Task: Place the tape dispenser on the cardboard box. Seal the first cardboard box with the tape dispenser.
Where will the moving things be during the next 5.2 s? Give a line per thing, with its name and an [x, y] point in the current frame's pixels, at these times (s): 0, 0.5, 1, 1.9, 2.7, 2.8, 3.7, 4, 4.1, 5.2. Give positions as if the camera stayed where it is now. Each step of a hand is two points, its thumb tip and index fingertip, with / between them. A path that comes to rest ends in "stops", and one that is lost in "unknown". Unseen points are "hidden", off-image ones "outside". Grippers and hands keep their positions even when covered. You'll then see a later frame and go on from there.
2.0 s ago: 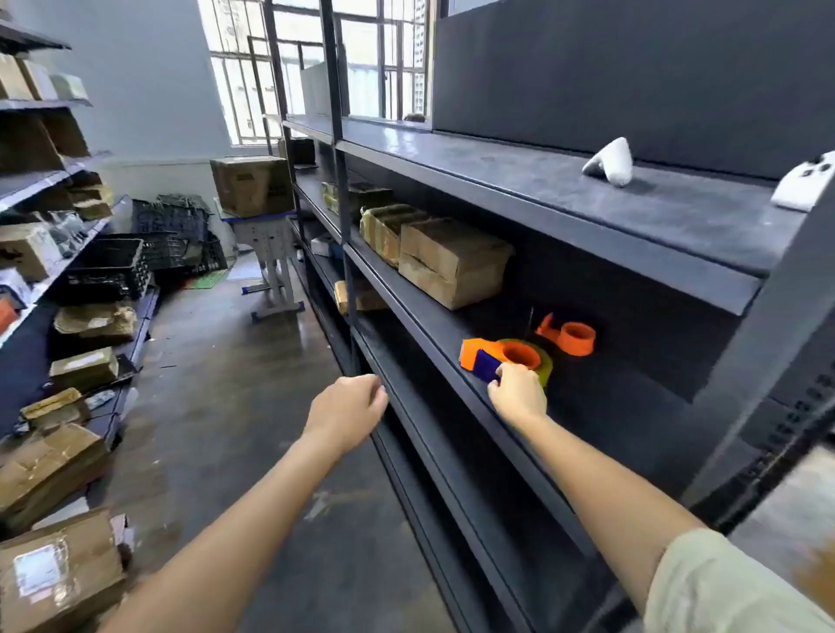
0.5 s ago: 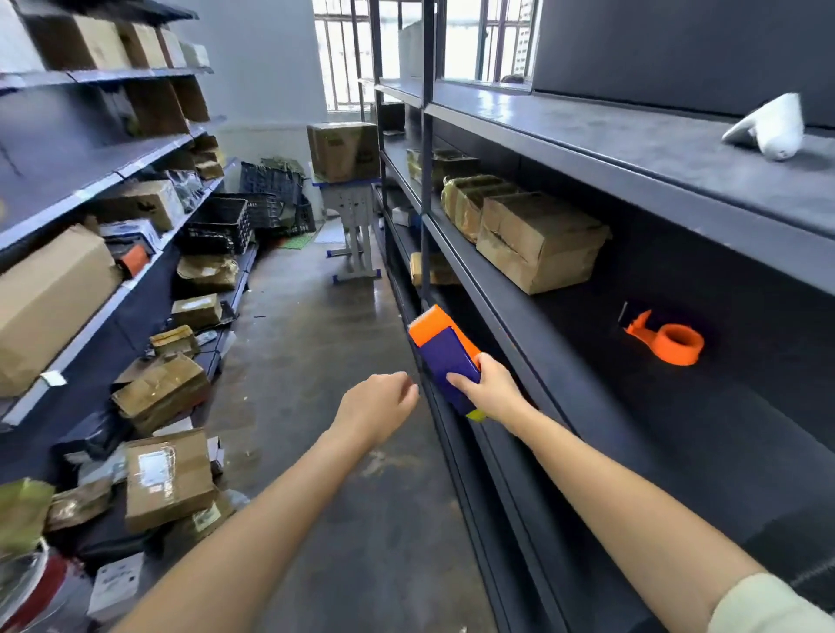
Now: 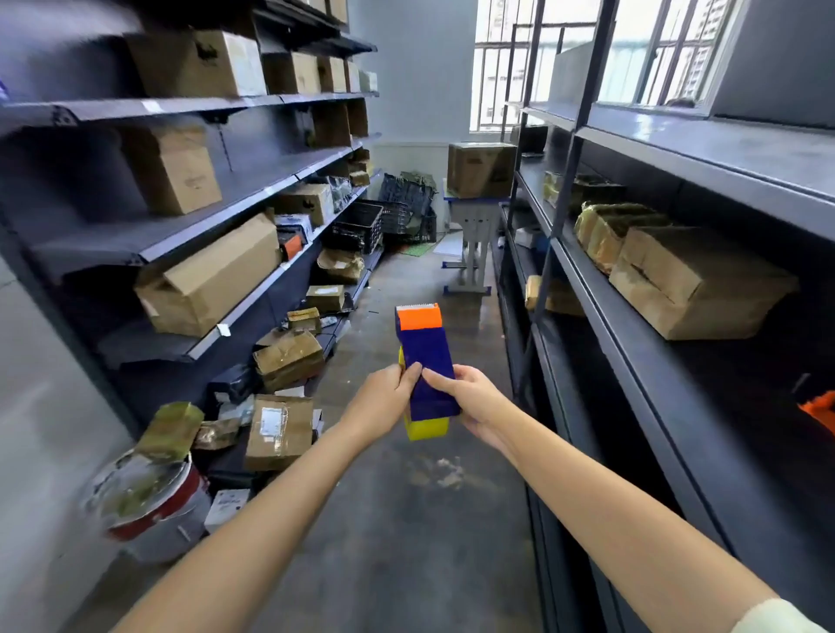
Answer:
orange and blue tape dispenser with yellow tape roll: [425, 371] [432, 343] [421, 251] [437, 188] [421, 155] [418, 152] [440, 137] [458, 139] [463, 141] [466, 147]
left hand: [418, 362]/[414, 392] [426, 333]/[418, 358] [411, 220]/[406, 244] [429, 176]/[428, 187] [416, 145]/[414, 153] [414, 142]/[411, 149] [436, 132]/[433, 135] [456, 136]/[455, 140] [460, 139]/[460, 143] [471, 155]/[478, 154]
right hand: [422, 374]/[418, 377] [418, 325]/[423, 341] [413, 235]/[414, 248] [432, 177]/[434, 189] [418, 151]/[419, 156] [415, 148]/[416, 154] [437, 135]/[438, 137] [455, 136]/[459, 139] [460, 138]/[465, 142] [460, 154]/[473, 153]

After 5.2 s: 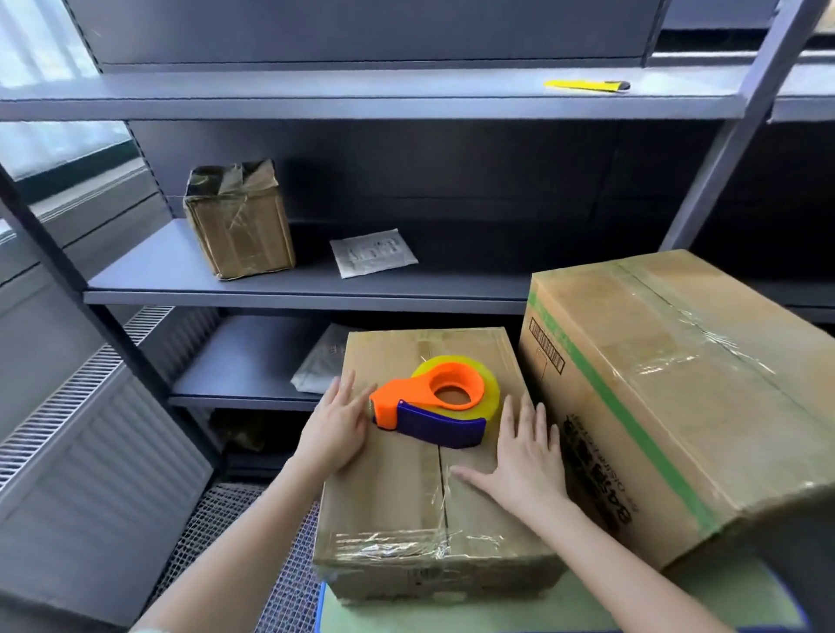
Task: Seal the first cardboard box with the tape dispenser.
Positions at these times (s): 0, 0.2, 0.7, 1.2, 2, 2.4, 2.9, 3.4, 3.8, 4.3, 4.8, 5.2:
orange and blue tape dispenser with yellow tape roll: [438, 402] [438, 402] [438, 402] [438, 402] [438, 402] [438, 402] [438, 402] [438, 402] [438, 402] [438, 402] [438, 402] [422, 417]
flat cardboard box with red stripe: [434, 459] [432, 460] [435, 460] [458, 473] [409, 470] [416, 462] [412, 460] [401, 464] [403, 464] [415, 461] [422, 458] [422, 458]
left hand: [361, 406]/[374, 378] [364, 407]/[375, 384] [358, 422]/[359, 393] [382, 449]/[377, 418] [335, 482]/[315, 456] [340, 464]/[324, 447] [345, 459]/[348, 415] [366, 487]/[350, 476] [405, 489]/[363, 453] [457, 537]/[379, 450] [411, 450]/[399, 440] [398, 452]/[404, 456]
right hand: [449, 462]/[515, 392] [450, 470]/[514, 412] [449, 473]/[498, 406] [486, 471]/[517, 401] [426, 458]/[425, 392] [431, 437]/[445, 388] [332, 544]/[409, 454] [411, 567]/[420, 447] [458, 548]/[437, 434] [456, 533]/[442, 424] [457, 401]/[435, 359] [443, 414]/[423, 394]

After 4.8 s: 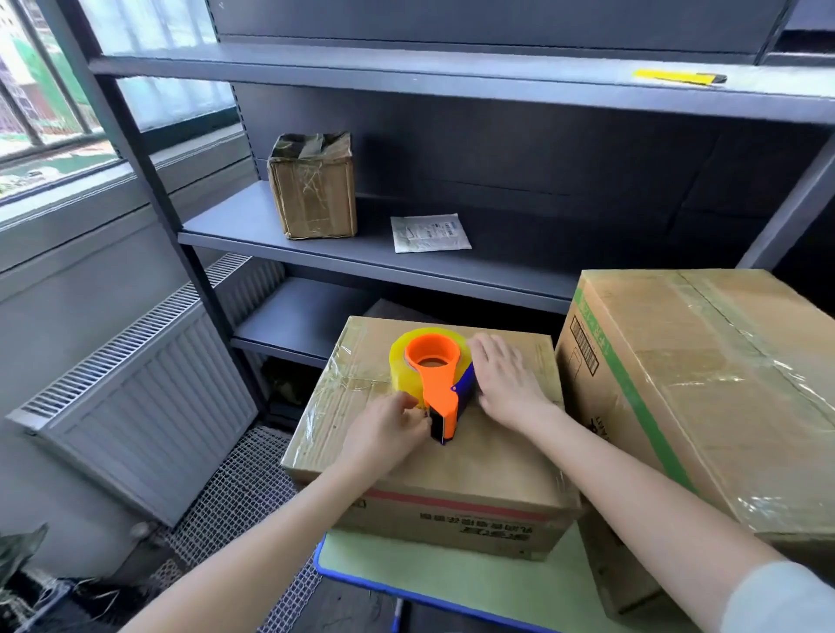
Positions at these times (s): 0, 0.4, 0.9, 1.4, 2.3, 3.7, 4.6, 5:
orange and blue tape dispenser with yellow tape roll: [433, 377] [429, 376] [437, 352] [444, 363] [420, 358] [400, 350] stops
left hand: [425, 413]/[417, 404] [413, 412]/[418, 417] [370, 351]/[381, 356] [373, 345]/[380, 356] [348, 334]/[352, 351] [301, 362]/[299, 381] [317, 353]/[327, 369] [332, 363]/[338, 378]
right hand: [479, 378]/[465, 335] [464, 388]/[448, 366] [437, 329]/[431, 322] [443, 385]/[433, 330] [426, 344]/[406, 292] [393, 340]/[371, 310] [404, 353]/[365, 295] [401, 336]/[367, 317]

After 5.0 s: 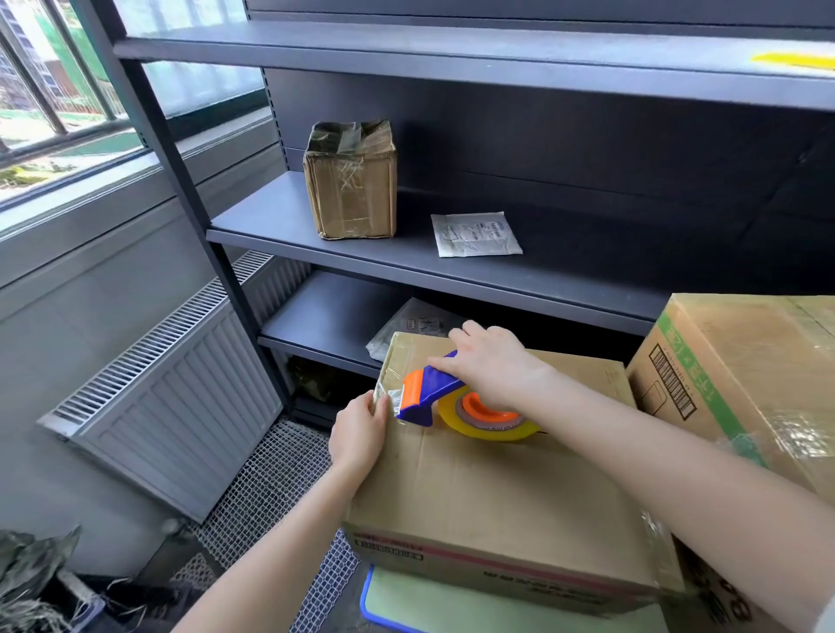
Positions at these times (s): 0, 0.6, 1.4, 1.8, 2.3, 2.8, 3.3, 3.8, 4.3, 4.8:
orange and blue tape dispenser with yellow tape roll: [470, 394] [454, 387] [552, 407] [546, 416] [539, 420] [490, 397] [526, 407] [615, 426] [602, 429] [577, 425]
flat cardboard box with red stripe: [506, 463] [506, 463] [500, 472] [502, 474] [500, 477] [474, 457] [476, 471] [479, 470] [482, 467] [461, 462]
left hand: [381, 392]/[386, 407] [369, 380]/[375, 395] [382, 379]/[389, 382] [463, 436]/[435, 383] [475, 456]/[456, 394] [431, 445]/[405, 383] [446, 453]/[419, 387] [454, 453]/[423, 390] [551, 491]/[502, 398] [521, 486]/[483, 394]
right hand: [465, 372]/[426, 347] [436, 363]/[402, 334] [539, 371]/[492, 344] [533, 394]/[492, 355] [531, 403]/[491, 361] [480, 361]/[434, 339] [519, 374]/[469, 345] [605, 402]/[553, 359] [591, 402]/[540, 364] [567, 403]/[521, 358]

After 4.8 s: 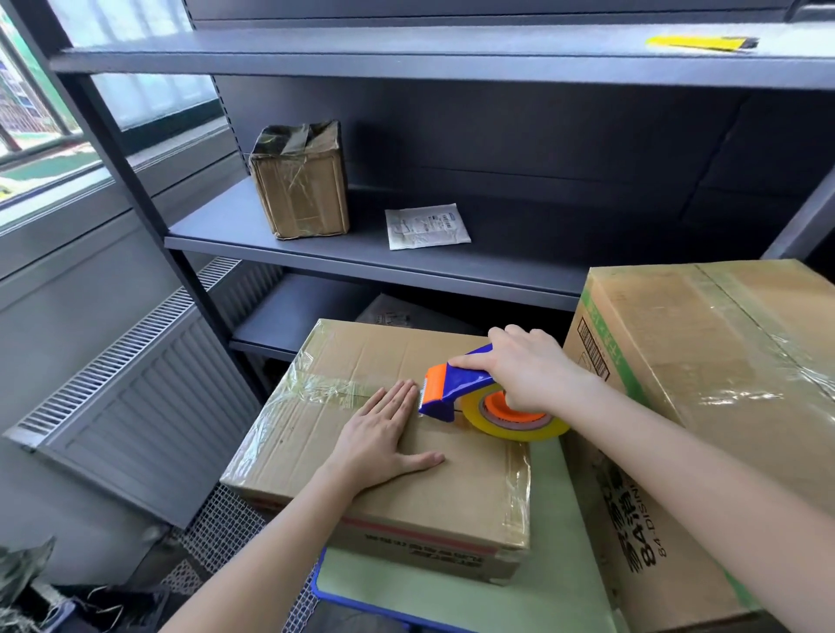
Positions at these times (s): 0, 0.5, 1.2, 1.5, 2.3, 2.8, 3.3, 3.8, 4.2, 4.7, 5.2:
orange and blue tape dispenser with yellow tape roll: [493, 394] [462, 390] [555, 408] [552, 415] [517, 425] [543, 449] [551, 454] [547, 468] [533, 464] [528, 464] [540, 464]
flat cardboard box with red stripe: [389, 437] [352, 431] [359, 433] [361, 431] [331, 415] stops
left hand: [442, 455]/[417, 375] [407, 448]/[385, 371] [461, 452]/[410, 372] [500, 472]/[429, 382] [444, 452]/[403, 375] [432, 454]/[396, 375] [432, 450]/[394, 373] [433, 458]/[447, 399] [432, 463]/[447, 422] [434, 468]/[449, 427] [448, 467]/[452, 429]
right hand: [485, 375]/[440, 336] [459, 364]/[411, 327] [549, 387]/[501, 343] [546, 389]/[493, 354] [517, 407]/[466, 361] [542, 423]/[489, 378] [549, 437]/[506, 376] [543, 440]/[492, 399] [523, 440]/[479, 405] [517, 427]/[474, 406] [538, 433]/[510, 408]

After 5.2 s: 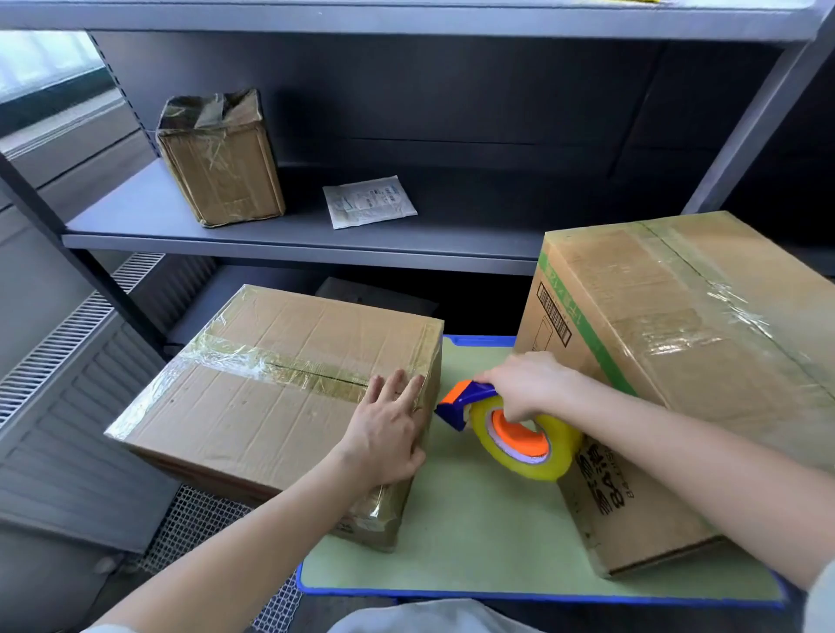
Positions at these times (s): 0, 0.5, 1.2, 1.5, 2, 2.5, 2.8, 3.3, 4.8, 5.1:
orange and blue tape dispenser with yellow tape roll: [510, 426] [499, 386] [400, 328] [393, 353] [403, 354] [421, 343] [417, 352] stops
flat cardboard box with red stripe: [292, 405] [291, 399] [281, 409] [280, 408] [291, 411] [351, 411] [360, 413] [362, 411] [394, 482] [396, 473]
left hand: [422, 442]/[421, 405] [430, 450]/[418, 440] [351, 411]/[352, 385] [326, 419]/[330, 386] [356, 505]/[335, 381] [362, 410]/[366, 386] [274, 405]/[274, 376] [253, 401]/[273, 373] [308, 560]/[309, 493] [276, 564]/[330, 493]
right hand: [506, 396]/[476, 376] [499, 363]/[483, 328] [381, 359]/[378, 302] [366, 391]/[354, 337] [385, 415]/[375, 354] [408, 402]/[396, 346] [357, 425]/[330, 390] [318, 423]/[337, 381] [378, 540]/[391, 466] outside/[341, 519]

